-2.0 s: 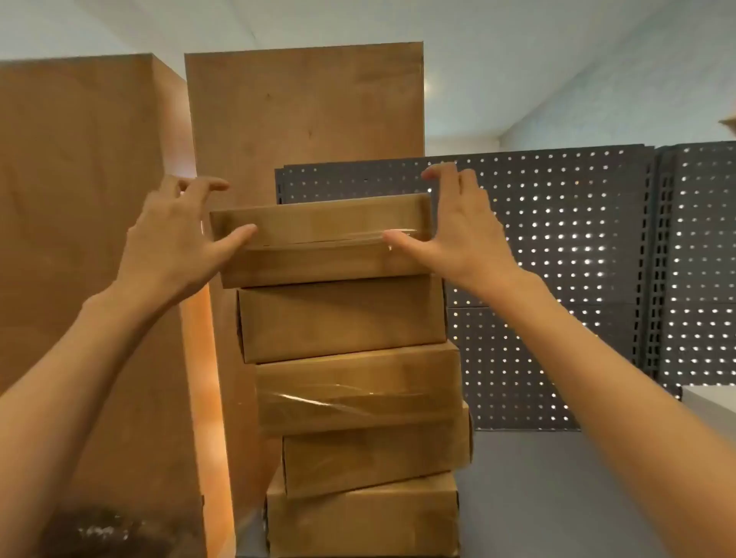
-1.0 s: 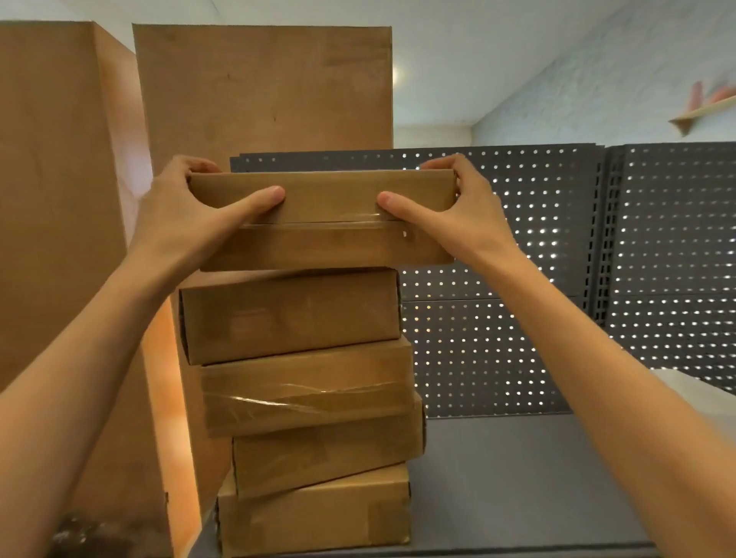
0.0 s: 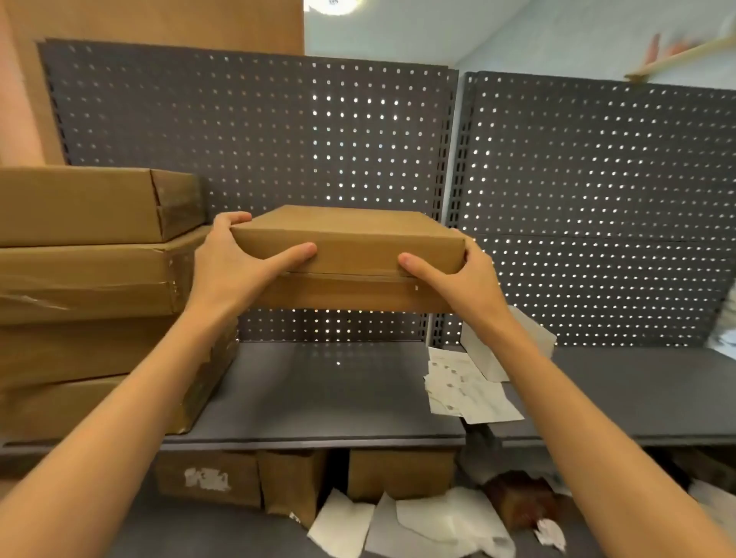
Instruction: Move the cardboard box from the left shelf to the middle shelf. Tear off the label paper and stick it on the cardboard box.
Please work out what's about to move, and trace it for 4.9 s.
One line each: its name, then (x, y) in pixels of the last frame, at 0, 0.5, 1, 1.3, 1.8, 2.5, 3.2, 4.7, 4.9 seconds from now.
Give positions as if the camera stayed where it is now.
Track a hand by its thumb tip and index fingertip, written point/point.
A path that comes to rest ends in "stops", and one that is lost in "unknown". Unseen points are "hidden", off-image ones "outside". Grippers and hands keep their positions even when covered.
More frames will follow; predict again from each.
flat brown cardboard box: (348, 255) (349, 341) (340, 361) (341, 360) (341, 359) (318, 360) stops
white printed shipping label: (474, 391) (474, 391) (474, 391) (474, 391) (474, 391) (474, 391) (485, 403) (493, 381) (493, 378)
left hand: (310, 244)/(251, 206) (320, 355)/(265, 318) (311, 381)/(264, 345) (309, 382)/(266, 345) (309, 372)/(265, 342) (422, 357)/(419, 343) (487, 401)/(471, 373) (489, 341)/(489, 343) (489, 341)/(490, 344)
right hand: (402, 256)/(433, 226) (393, 362)/(428, 320) (377, 384)/(411, 343) (373, 386)/(406, 344) (374, 382)/(406, 345) (479, 385)/(491, 365) (491, 412)/(491, 385) (495, 343)/(486, 330) (496, 341)/(487, 329)

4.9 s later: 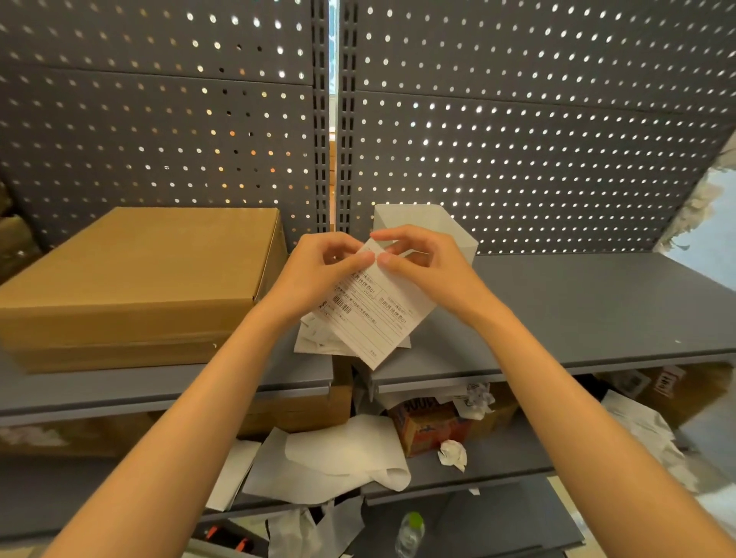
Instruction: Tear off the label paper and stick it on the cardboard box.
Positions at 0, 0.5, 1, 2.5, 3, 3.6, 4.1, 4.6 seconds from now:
white printed shipping label: (373, 304) (378, 306) (377, 304) (371, 309) (394, 290) (406, 292) (407, 273) (411, 305)
left hand: (372, 251)/(376, 256) (381, 254)/(381, 259) (379, 252)/(383, 256) (375, 242)/(384, 255) (382, 269)/(395, 255) (381, 267)/(383, 264) (376, 262)/(390, 277) (378, 271)/(382, 274)
right hand: (378, 251)/(368, 234) (378, 246)/(372, 242) (379, 246)/(370, 240) (380, 266)/(379, 263) (376, 264)/(368, 248) unknown

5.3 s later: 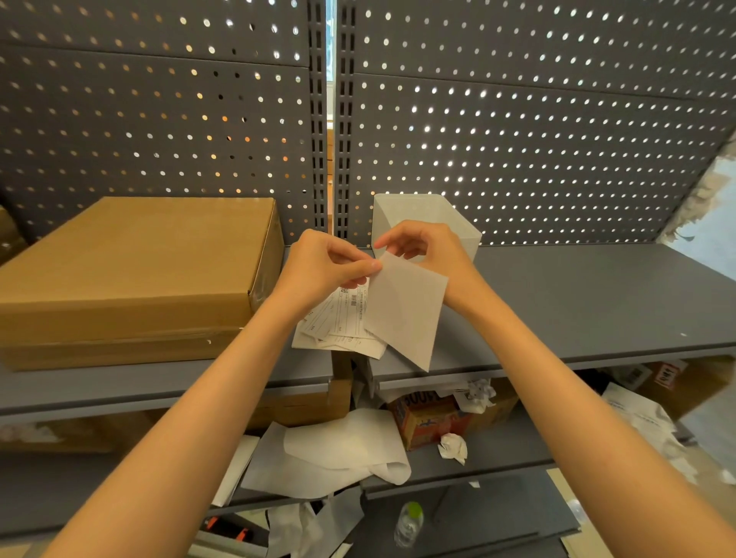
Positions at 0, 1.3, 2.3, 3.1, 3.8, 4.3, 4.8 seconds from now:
white printed shipping label: (405, 306) (357, 257) (380, 263) (368, 286) (376, 255) (384, 261) (385, 266)
left hand: (381, 261)/(378, 259) (352, 233)/(359, 239) (381, 232)/(370, 215) (367, 261)/(376, 250) (369, 250)/(378, 238) (385, 255)/(387, 245) (389, 263)/(388, 225)
right hand: (373, 261)/(373, 245) (391, 253)/(382, 229) (382, 233)/(378, 207) (369, 285)/(375, 244) (367, 279)/(374, 231) (380, 273)/(385, 222) (374, 241)/(382, 221)

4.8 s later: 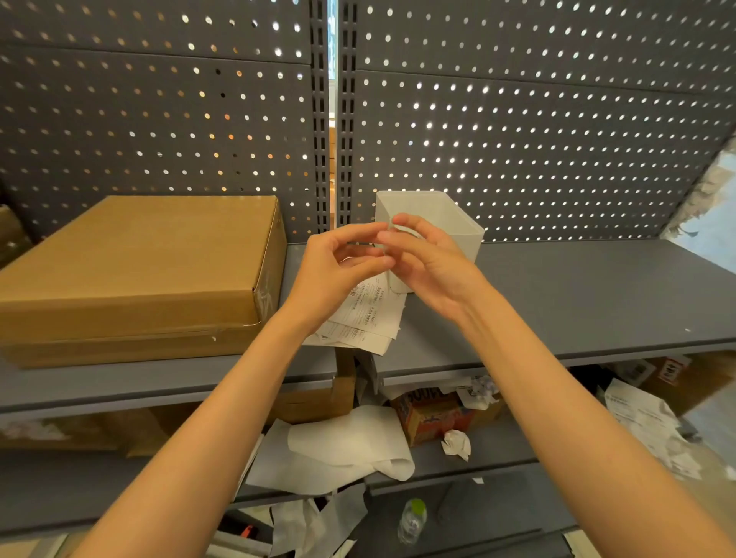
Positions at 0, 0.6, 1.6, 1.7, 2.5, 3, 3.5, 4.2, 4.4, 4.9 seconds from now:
white printed shipping label: (389, 262) (383, 267) (383, 270) (384, 269) (376, 263) (371, 261) (362, 221) (322, 190) (300, 174) (350, 167)
translucent label backing sheet: hidden hidden hidden hidden hidden hidden (397, 225) (436, 191) (457, 187) (412, 204)
left hand: (393, 260)/(391, 221) (382, 240)/(390, 220) (378, 236)/(388, 217) (380, 236)/(394, 221) (375, 230)/(387, 227) (375, 232)/(387, 234) (331, 212)/(344, 212) (258, 185)/(271, 183) (261, 173)/(275, 176) (306, 172)/(317, 172)
right hand: (377, 238)/(385, 217) (385, 237)/(374, 234) (382, 236)/(371, 240) (384, 236)/(374, 242) (372, 249)/(369, 240) (371, 246)/(370, 241) (407, 235)/(413, 237) (490, 212)/(492, 208) (498, 192)/(496, 191) (434, 216)/(434, 218)

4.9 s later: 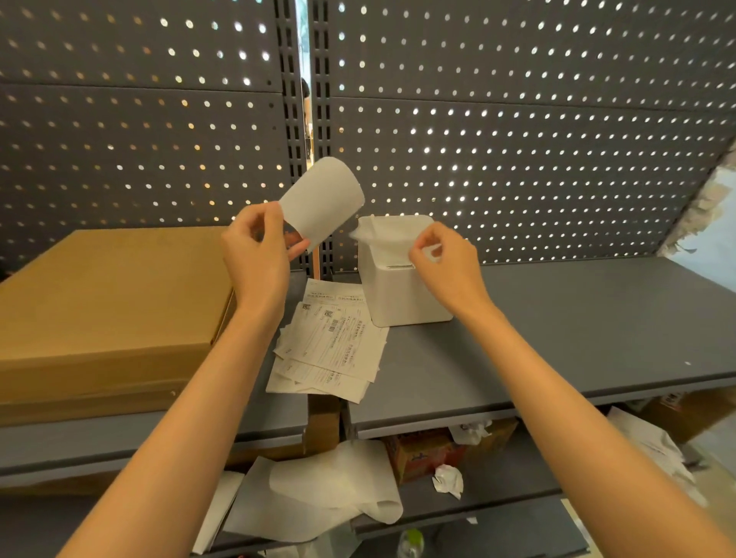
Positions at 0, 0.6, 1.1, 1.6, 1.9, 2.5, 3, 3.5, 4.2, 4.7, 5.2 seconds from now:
white printed shipping label: (321, 201) (363, 217) (344, 224) (243, 222) (165, 219) (137, 242) (146, 272) (144, 278) (148, 282) stops
left hand: (273, 208)/(286, 208) (354, 232)/(343, 225) (356, 287)/(302, 240) (155, 216)/(169, 221) (65, 206)/(88, 212) (53, 233)/(60, 238) (66, 256)/(73, 265) (72, 265)/(57, 283) (78, 271)/(72, 285) (74, 271)/(53, 273) (115, 274)/(138, 247)
right hand: (414, 248)/(414, 250) (388, 203)/(381, 220) (373, 235)/(375, 239) (288, 230)/(285, 235) (193, 217)/(184, 226) (148, 220)/(160, 246) (165, 242)/(173, 269) (176, 250)/(179, 273) (167, 253)/(185, 264) (177, 248)/(186, 263) (119, 269)/(138, 258)

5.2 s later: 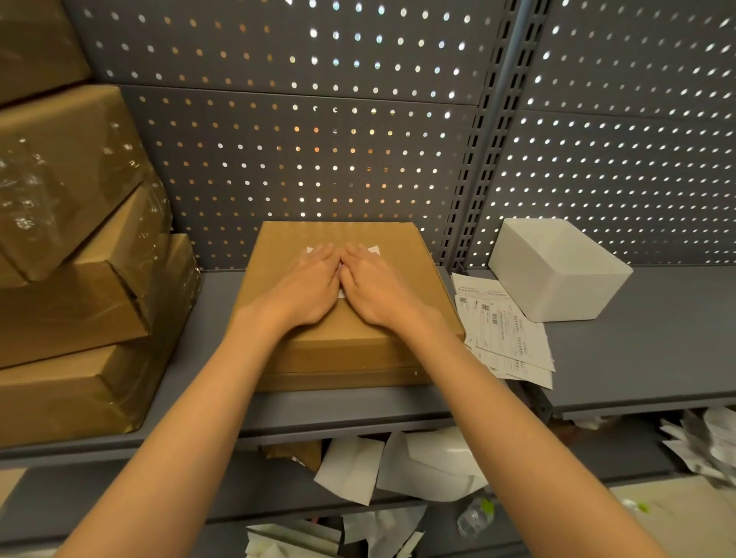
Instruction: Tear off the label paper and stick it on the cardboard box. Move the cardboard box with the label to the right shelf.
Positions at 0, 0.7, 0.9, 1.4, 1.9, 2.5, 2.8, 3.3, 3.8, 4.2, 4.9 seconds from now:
flat brown cardboard box: (344, 311) (344, 311) (344, 311) (344, 311) (344, 311) (343, 309) (343, 308) (351, 272) (510, 238) outside outside
white printed shipping label: (342, 269) (342, 271) (343, 268) (343, 268) (343, 268) (343, 268) (344, 270) (356, 239) (518, 205) outside outside
left hand: (338, 267)/(341, 243) (331, 269)/(328, 243) (345, 283)/(344, 257) (316, 282)/(317, 256) (330, 303)/(331, 274) (283, 296)/(248, 268) (285, 298)/(258, 292) (274, 288)/(233, 252) (425, 277)/(377, 211) (697, 282)/(637, 217) outside
right hand: (344, 263)/(340, 252) (355, 265)/(357, 246) (349, 281)/(344, 270) (366, 284)/(367, 263) (357, 307)/(355, 289) (412, 303)/(435, 271) (419, 305)/(432, 302) (440, 304)/(460, 279) (637, 328)/(664, 289) outside outside

